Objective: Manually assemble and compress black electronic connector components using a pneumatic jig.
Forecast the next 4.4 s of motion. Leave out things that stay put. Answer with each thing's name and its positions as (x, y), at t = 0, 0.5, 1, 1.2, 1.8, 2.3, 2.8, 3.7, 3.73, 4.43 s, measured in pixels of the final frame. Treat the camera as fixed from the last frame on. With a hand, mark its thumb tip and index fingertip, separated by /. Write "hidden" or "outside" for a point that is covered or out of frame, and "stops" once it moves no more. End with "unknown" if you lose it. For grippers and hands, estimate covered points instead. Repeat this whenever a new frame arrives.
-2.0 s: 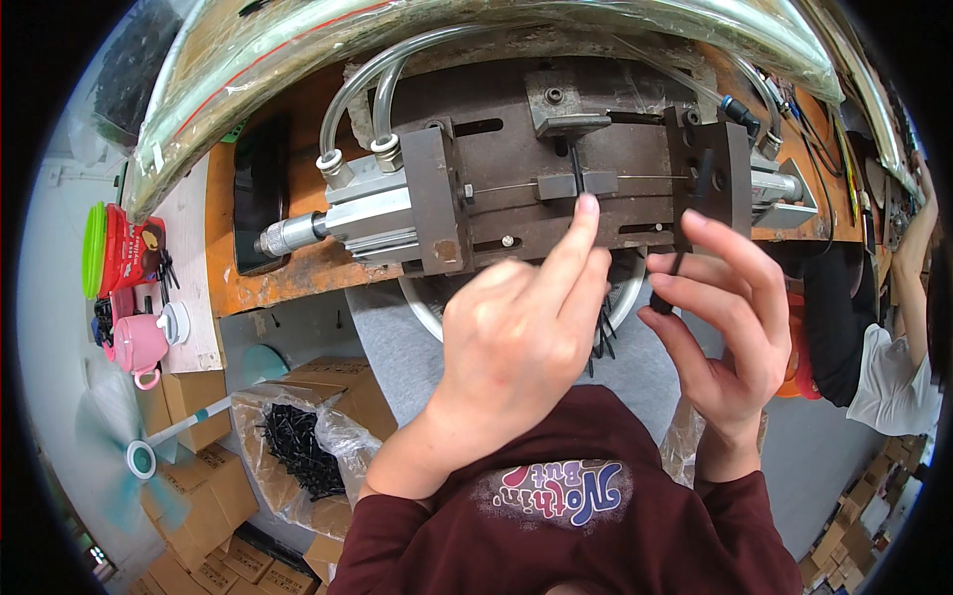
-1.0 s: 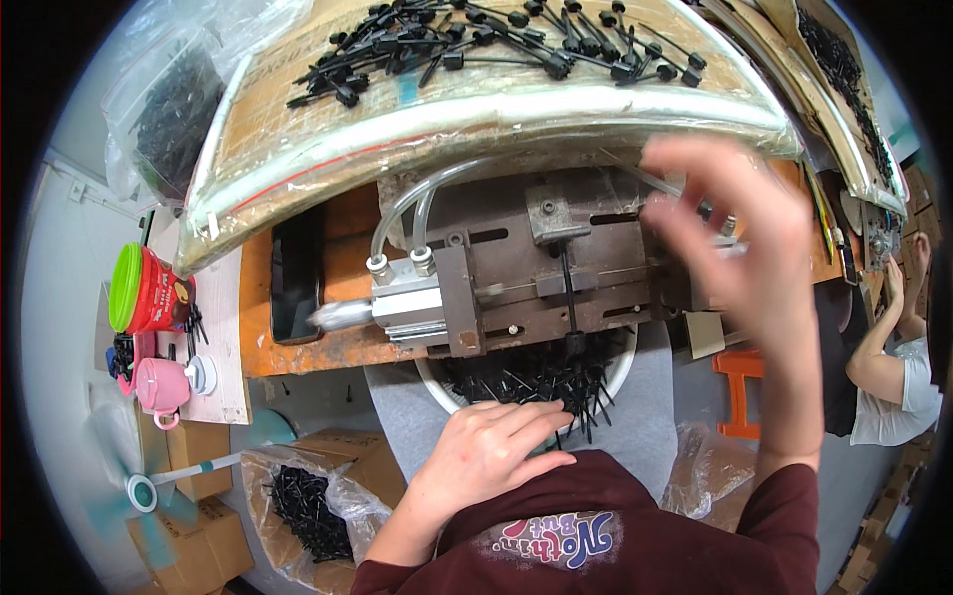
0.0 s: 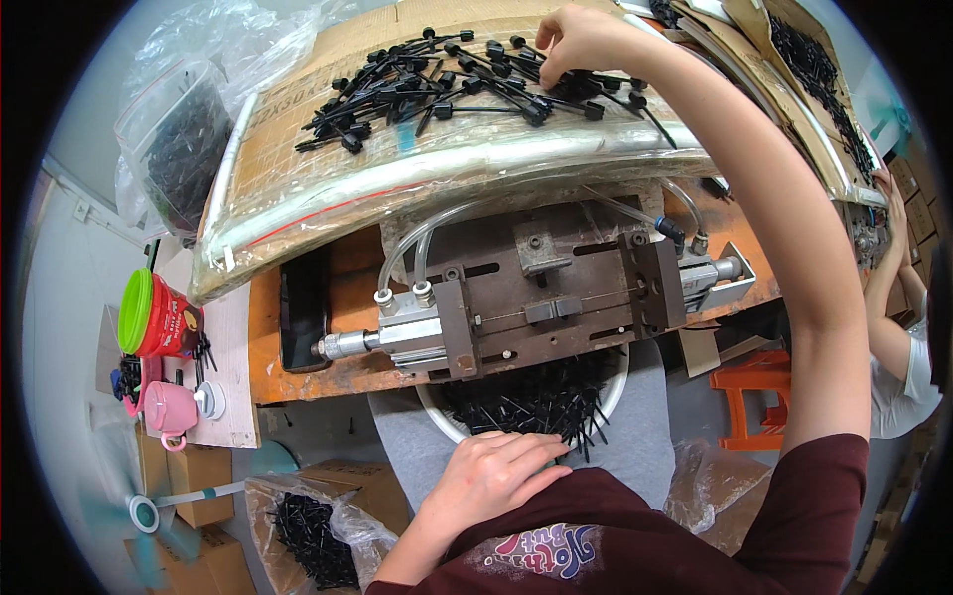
bunch of black connector pins: (575, 83) (600, 90) (584, 36) (582, 31) (608, 321) (615, 344) (619, 356) (652, 361) (654, 363) (645, 353)
black connector pin: hidden hidden hidden hidden hidden hidden (587, 382) (553, 299) (553, 300) hidden
left hand: (563, 471)/(558, 452) (563, 473)/(558, 453) (574, 483)/(570, 444) (583, 477)/(583, 420) (582, 396)/(554, 317) (576, 413)/(570, 360) (571, 461)/(558, 399) (562, 380)/(562, 353) (561, 382)/(562, 354) (589, 423)/(584, 374)
right hand: (545, 80)/(549, 48) (577, 92)/(582, 74) (565, 29)/(573, 27) (563, 19)/(563, 13) (602, 296)/(591, 296) (621, 319)/(600, 331) (608, 359)/(596, 352) (684, 341)/(671, 336) (685, 341)/(672, 336) (652, 351)/(641, 358)

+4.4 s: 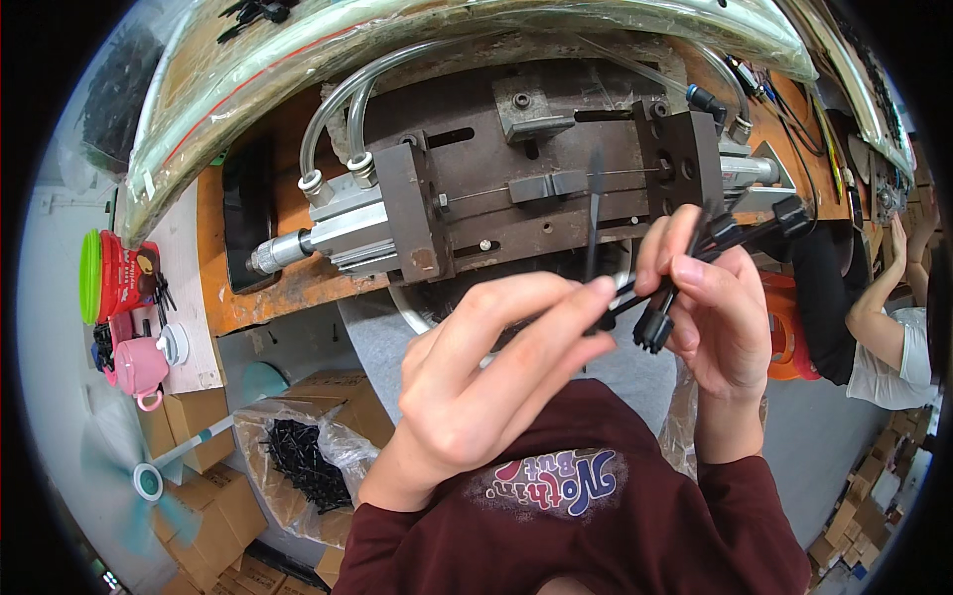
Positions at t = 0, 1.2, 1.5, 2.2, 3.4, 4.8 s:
bunch of black connector pins: (692, 260) (640, 304) (688, 281) (696, 295) (686, 279) (706, 274)
black connector pin: hidden (616, 364) (584, 326) (547, 176) hidden hidden
left hand: (595, 345)/(594, 280) (608, 477)/(602, 383) (582, 431)/(570, 363) (559, 281)/(562, 246) (574, 307)/(587, 258) (599, 365)/(619, 324)
right hand: (690, 256)/(672, 263) (607, 297)/(628, 293) (646, 272)/(649, 268) (665, 277)/(677, 283) (664, 274)/(671, 275) (647, 278)/(651, 258)

